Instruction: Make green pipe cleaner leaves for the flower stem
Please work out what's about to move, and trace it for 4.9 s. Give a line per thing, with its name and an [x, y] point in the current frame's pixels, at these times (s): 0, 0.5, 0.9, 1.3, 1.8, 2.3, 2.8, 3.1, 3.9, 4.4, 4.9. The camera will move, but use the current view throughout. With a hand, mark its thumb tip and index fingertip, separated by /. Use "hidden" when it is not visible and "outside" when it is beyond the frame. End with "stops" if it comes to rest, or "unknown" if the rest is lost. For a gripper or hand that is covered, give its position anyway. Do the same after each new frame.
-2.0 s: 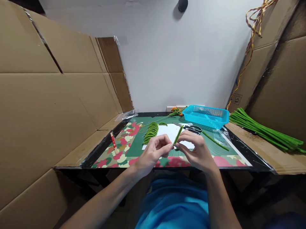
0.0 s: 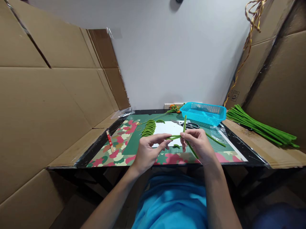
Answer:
green pipe cleaner leaf: [180, 136] [180, 135] [184, 128] [182, 127] [171, 139] [167, 140] [170, 141] [172, 142] [177, 139] stops
left hand: [172, 143]/[171, 136] [172, 141]/[171, 137] [175, 136]/[169, 123] [173, 133]/[176, 136] [168, 133]/[170, 139] [167, 134]/[168, 142] [172, 137]/[174, 142] [174, 137]/[177, 144] [180, 144]/[183, 148] [181, 147]/[182, 154] [179, 144]/[179, 150]
right hand: [180, 134]/[182, 143] [180, 133]/[181, 141] [185, 126]/[186, 133] [184, 125]/[183, 126] [169, 142]/[172, 146] [169, 144]/[174, 140] [169, 139]/[172, 141] [171, 137]/[171, 138] [175, 129]/[177, 134] [176, 129]/[178, 135] [173, 133]/[174, 138]

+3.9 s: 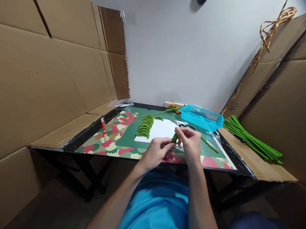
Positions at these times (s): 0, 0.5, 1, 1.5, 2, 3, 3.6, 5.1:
green pipe cleaner leaf: [175, 137] [176, 139] [174, 139] [178, 141] [176, 142] [168, 135] [165, 140] [164, 136]
left hand: [177, 143]/[179, 148] [178, 146]/[177, 154] [176, 143]/[175, 149] [181, 153]/[177, 156] [178, 148]/[176, 152] [170, 135]/[168, 136] [169, 134]/[166, 139] [169, 136]/[166, 140]
right hand: [175, 127]/[175, 133] [177, 128]/[176, 134] [173, 131]/[172, 136] [167, 135]/[173, 146] [175, 128]/[175, 141] [170, 132]/[171, 130] [169, 136]/[167, 134] [169, 136]/[168, 134]

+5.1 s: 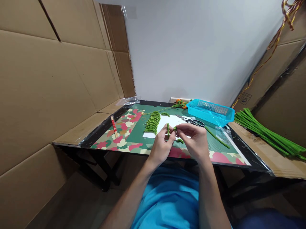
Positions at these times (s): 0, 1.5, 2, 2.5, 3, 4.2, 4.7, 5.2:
left hand: [176, 131]/[174, 134] [179, 130]/[174, 134] [182, 135]/[178, 138] [179, 134]/[175, 138] [178, 134]/[175, 138] [181, 135]/[176, 138] [178, 131]/[176, 136] [179, 130]/[177, 135]
right hand: [177, 131]/[175, 128] [179, 130]/[177, 132] [178, 132]/[177, 135] [179, 133]/[177, 135] [179, 133]/[177, 136] [178, 129]/[178, 134] stops

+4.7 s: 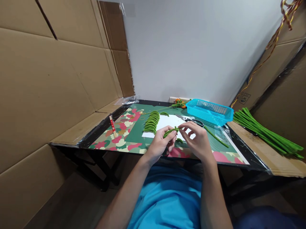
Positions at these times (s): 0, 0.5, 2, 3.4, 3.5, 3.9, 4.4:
green pipe cleaner leaf: [170, 132] [170, 132] [168, 134] [166, 134] [166, 134] [166, 140] [164, 150]
left hand: [178, 131]/[175, 136] [178, 129]/[176, 135] [178, 131]/[178, 134] [177, 130]/[176, 132] [177, 130]/[177, 132] [169, 134]/[169, 141] [174, 154]/[172, 159]
right hand: [181, 130]/[177, 130] [180, 129]/[178, 131] [177, 128]/[179, 139] [177, 134]/[172, 128] [178, 133]/[173, 129] [170, 135]/[169, 138] [174, 155]/[175, 157]

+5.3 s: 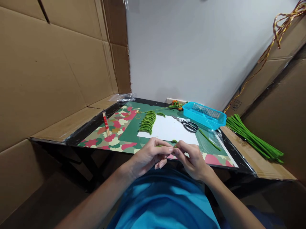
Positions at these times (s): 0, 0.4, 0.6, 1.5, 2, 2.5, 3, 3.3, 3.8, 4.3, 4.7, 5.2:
green pipe cleaner leaf: [164, 147] [169, 151] [171, 153] [174, 158] [165, 159] [173, 148] [180, 150] [170, 146] [168, 153] [171, 141] [170, 136] [170, 142]
left hand: [176, 150]/[172, 158] [172, 147]/[167, 152] [173, 148]/[167, 153] [177, 155]/[173, 162] [177, 152]/[180, 155] [176, 140]/[176, 155] [177, 156]/[179, 159] [181, 148]/[181, 148] [181, 150]/[180, 153] [185, 143]/[181, 151] [181, 138]/[175, 147] [182, 140]/[182, 146]
right hand: [174, 150]/[178, 158] [173, 150]/[176, 154] [175, 149]/[175, 155] [179, 156]/[175, 159] [179, 144]/[181, 159] [182, 146]/[180, 152] [180, 144]/[186, 159] [184, 143]/[183, 153] [183, 144]/[184, 157] [187, 145]/[185, 153] [184, 145]/[182, 148] [185, 144]/[183, 147]

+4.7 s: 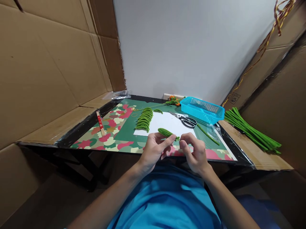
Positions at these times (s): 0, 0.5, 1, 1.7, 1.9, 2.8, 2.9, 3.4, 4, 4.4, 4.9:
green pipe cleaner leaf: [167, 134] [167, 139] [168, 146] [175, 142] [169, 151] [169, 152] [169, 149] [170, 137] [173, 121] [173, 122] [175, 124]
left hand: [178, 135]/[172, 145] [179, 137]/[179, 143] [182, 144]/[179, 152] [176, 136]/[175, 150] [178, 139]/[174, 152] [177, 148]/[178, 154] [171, 149]/[177, 151] [175, 138]/[175, 139] [172, 122]/[171, 135] [175, 124]/[173, 136] [176, 127]/[174, 137]
right hand: [181, 142]/[180, 146] [182, 141]/[180, 145] [179, 147]/[181, 153] [182, 142]/[181, 147] [181, 144]/[178, 145] [177, 142]/[178, 151] [176, 139]/[178, 149] [176, 129]/[180, 140] [176, 113]/[172, 117] [174, 116]/[168, 117] [177, 117]/[171, 118]

